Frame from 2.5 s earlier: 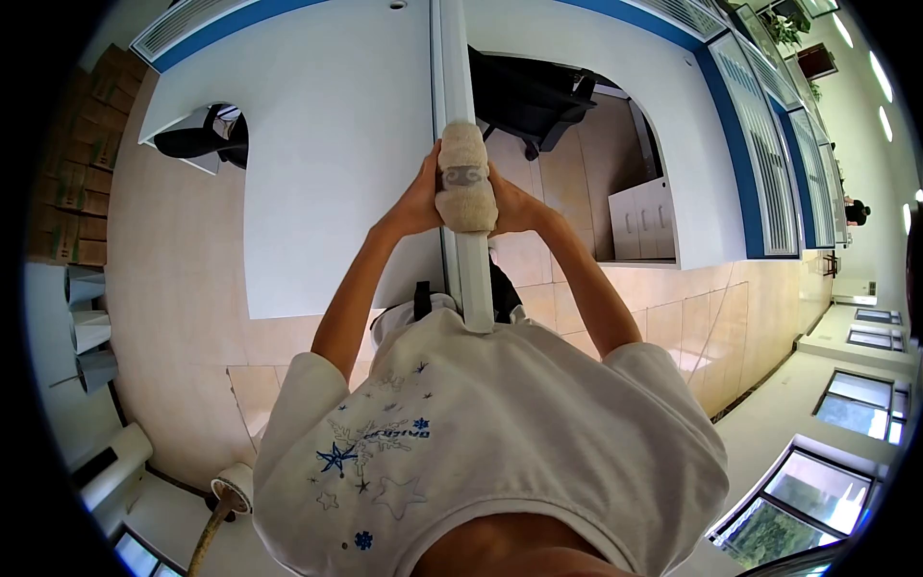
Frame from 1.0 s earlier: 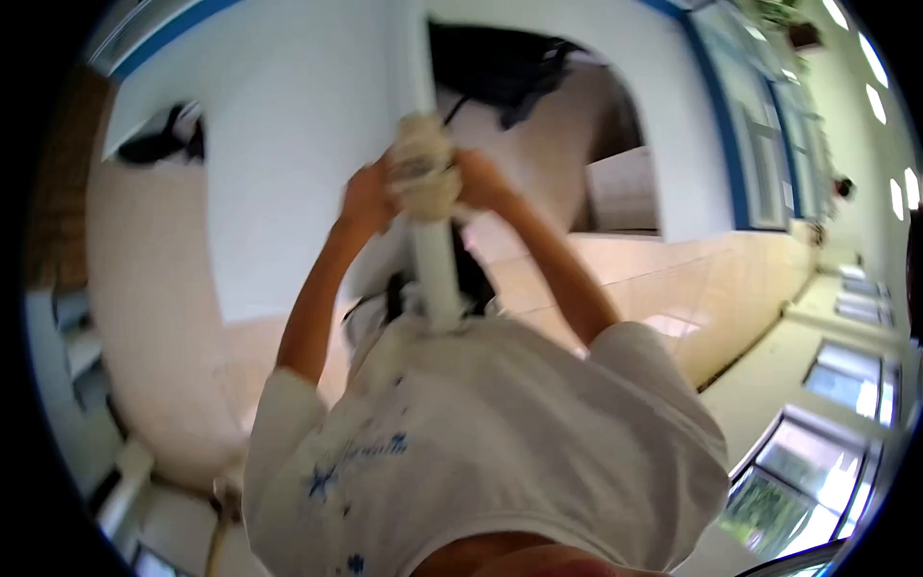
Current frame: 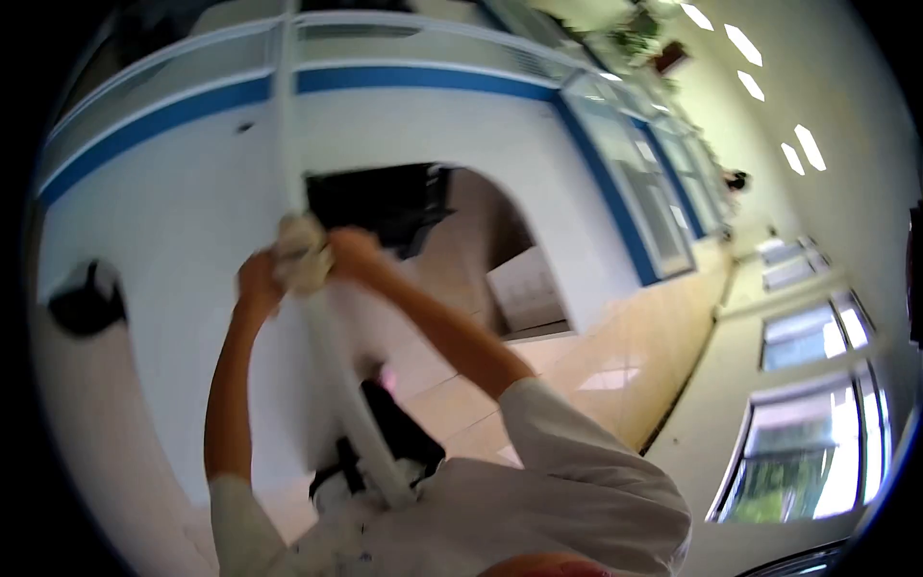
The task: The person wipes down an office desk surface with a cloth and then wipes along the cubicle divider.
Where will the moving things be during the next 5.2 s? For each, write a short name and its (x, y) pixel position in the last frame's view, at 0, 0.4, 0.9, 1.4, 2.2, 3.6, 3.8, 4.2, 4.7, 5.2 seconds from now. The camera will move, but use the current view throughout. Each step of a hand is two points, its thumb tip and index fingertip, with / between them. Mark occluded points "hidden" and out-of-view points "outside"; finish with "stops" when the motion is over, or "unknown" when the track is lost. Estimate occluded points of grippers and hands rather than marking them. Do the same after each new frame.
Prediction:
beige cleaning cloth: (303, 252) (300, 257) (350, 402) (349, 411) (350, 404) hidden hidden (307, 275) (375, 454) (374, 452)
left hand: (287, 277)/(281, 263) (288, 289)/(279, 279) (344, 421)/(334, 403) (352, 440)/(297, 376) (335, 418)/(323, 398) unknown
right hand: (322, 273)/(328, 250) (315, 275)/(322, 260) (358, 416)/(356, 395) (377, 438)/(357, 373) (357, 413)/(360, 388) unknown

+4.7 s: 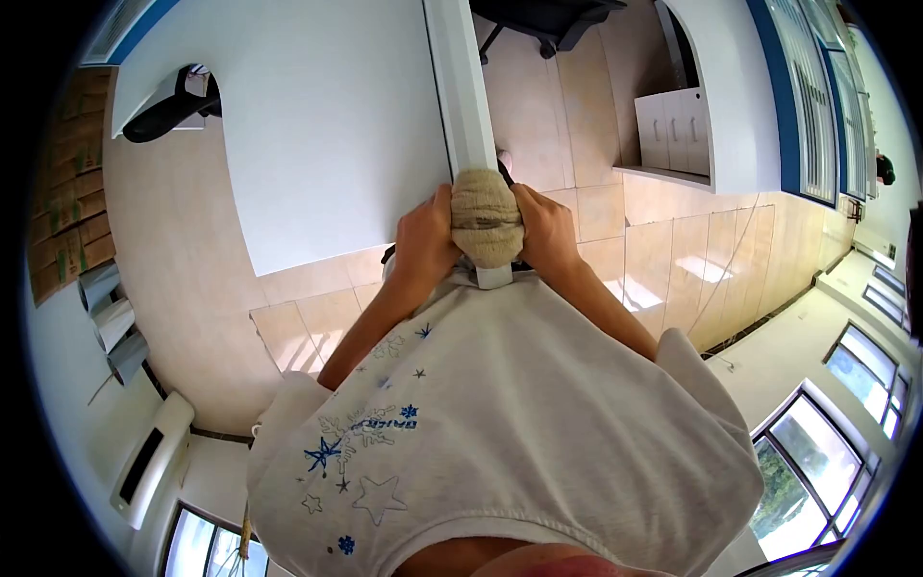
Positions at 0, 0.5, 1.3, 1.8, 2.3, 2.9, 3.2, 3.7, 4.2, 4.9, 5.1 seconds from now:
beige cleaning cloth: (486, 219) (486, 216) (449, 12) (472, 144) (484, 218) outside (461, 63) (474, 149) (463, 80) (460, 71) (461, 58)
left hand: (466, 224)/(453, 193) (456, 219)/(457, 188) (429, 30)/(421, 15) (445, 161)/(433, 145) (460, 219)/(450, 195) outside (422, 78)/(419, 55) (443, 143)/(439, 120) (434, 97)/(422, 81) (433, 87)/(426, 63) (436, 83)/(421, 63)
right hand: (504, 216)/(514, 203) (510, 199)/(507, 180) (484, 28)/(485, 13) (496, 158)/(507, 141) (501, 211)/(511, 194) (469, 4)/outside (478, 85)/(497, 60) (480, 142)/(491, 112) (481, 95)/(499, 76) (465, 80)/(480, 54) (474, 75)/(493, 53)

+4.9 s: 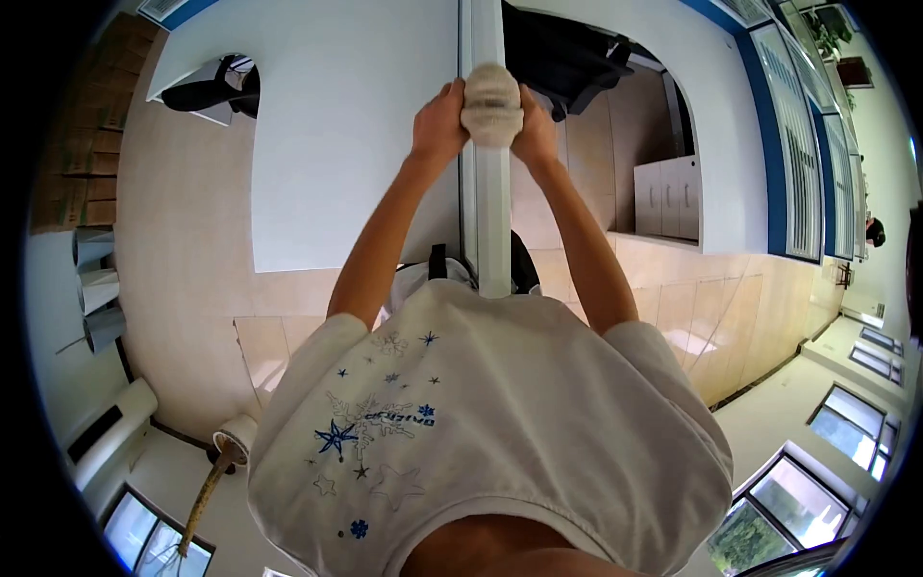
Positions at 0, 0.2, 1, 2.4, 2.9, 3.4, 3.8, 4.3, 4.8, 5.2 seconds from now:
beige cleaning cloth: (490, 105) (492, 95) (487, 171) (496, 181) (496, 185) (491, 187) (491, 197) (489, 185) (490, 180) (490, 124)
left hand: (466, 115)/(463, 93) (468, 112)/(459, 93) (439, 193)/(464, 172) (461, 214)/(450, 163) (462, 197)/(457, 164) (480, 180)/(467, 163) (485, 174)/(473, 162) (486, 177)/(468, 160) (481, 160)/(469, 149) (482, 108)/(469, 95)
right hand: (493, 113)/(509, 94) (500, 113)/(518, 96) (529, 213)/(495, 180) (544, 190)/(546, 158) (528, 195)/(541, 160) (489, 177)/(510, 167) (488, 173)/(505, 167) (489, 174)/(505, 163) (489, 165)/(506, 151) (489, 114)/(504, 105)

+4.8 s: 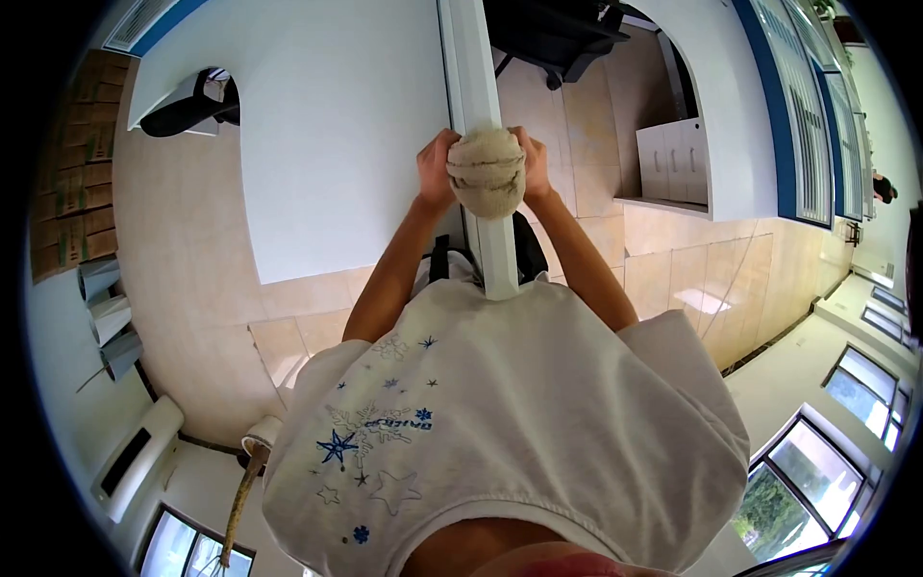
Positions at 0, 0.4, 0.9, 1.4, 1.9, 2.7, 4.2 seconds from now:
beige cleaning cloth: (486, 172) (480, 110) (474, 76) (488, 170) (487, 166) (478, 82) (471, 29)
left hand: (474, 151)/(459, 141) (469, 94)/(453, 82) (465, 86)/(449, 70) (481, 187)/(462, 168) (474, 142)/(460, 126) (459, 106)/(446, 90) (472, 46)/(456, 24)
right hand: (483, 155)/(500, 138) (478, 100)/(493, 88) (471, 99)/(490, 78) (492, 192)/(507, 172) (484, 137)/(495, 121) (475, 114)/(489, 82) (469, 67)/(485, 37)

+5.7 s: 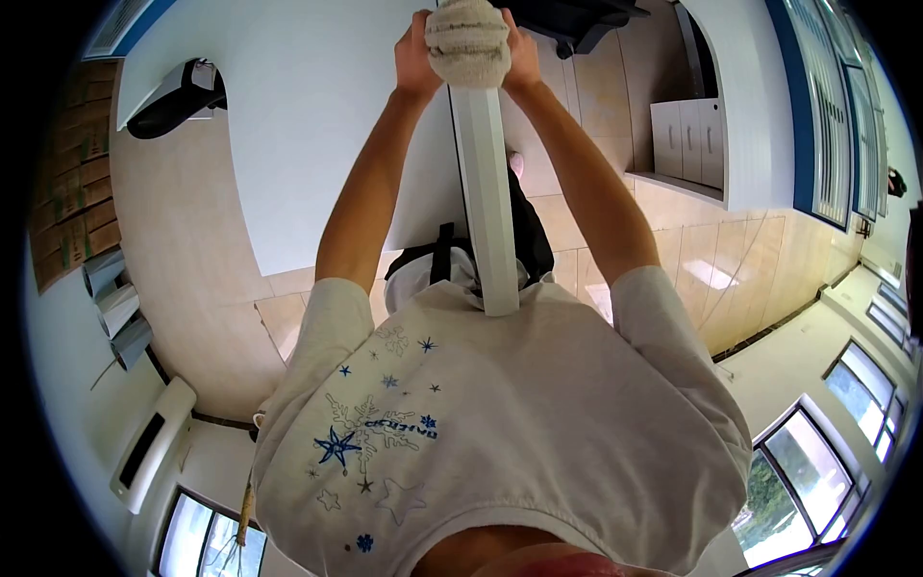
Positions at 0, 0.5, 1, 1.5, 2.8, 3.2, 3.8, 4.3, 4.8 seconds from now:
beige cleaning cloth: (467, 43) (468, 12) (492, 181) (493, 228) (485, 136) (479, 134) (481, 141) (480, 135) (473, 87)
left hand: (457, 33)/(435, 18) (449, 40)/(430, 29) (474, 199)/(462, 173) (487, 208)/(470, 192) (495, 179)/(487, 80) (493, 146)/(481, 97) (485, 137)/(472, 108) (455, 127)/(447, 130) (438, 70)/(440, 77)
right hand: (466, 42)/(490, 27) (470, 52)/(478, 26) (499, 217)/(496, 182) (488, 207)/(492, 176) (498, 150)/(486, 75) (512, 112)/(493, 94) (516, 103)/(512, 104) (511, 106)/(516, 114) (505, 53)/(513, 71)

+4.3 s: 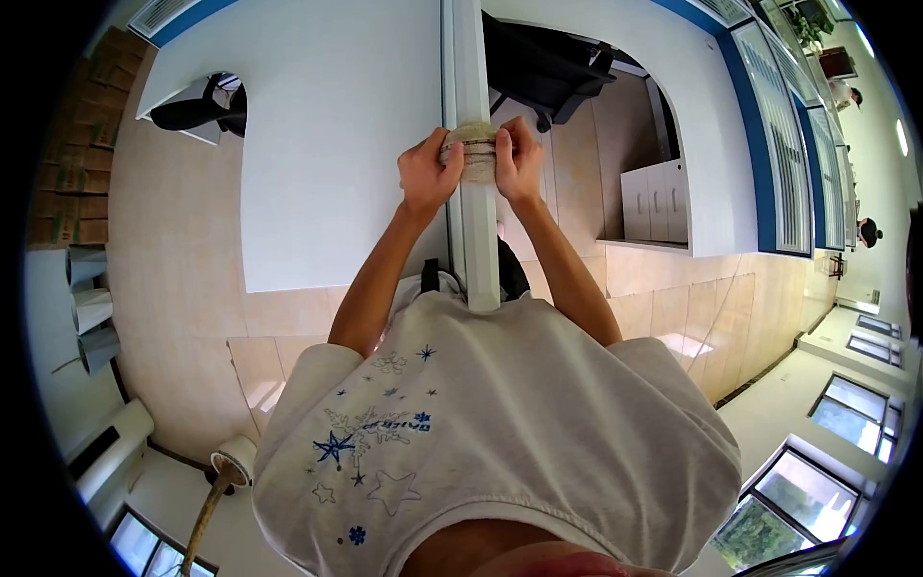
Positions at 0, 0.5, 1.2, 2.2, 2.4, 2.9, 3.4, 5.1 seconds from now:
beige cleaning cloth: (475, 151) (472, 115) (471, 69) (475, 199) (473, 128) (472, 90) (482, 219) hidden
left hand: (456, 142)/(449, 146) (448, 98)/(448, 107) (445, 50)/(448, 66) (450, 190)/(448, 191) (443, 110)/(448, 120) (446, 70)/(445, 89) (459, 204)/(452, 189) unknown
right hand: (500, 128)/(503, 137) (498, 91)/(503, 107) (497, 47)/(499, 68) (501, 183)/(506, 190) (501, 108)/(502, 121) (502, 71)/(502, 88) (509, 200)/(506, 204) unknown

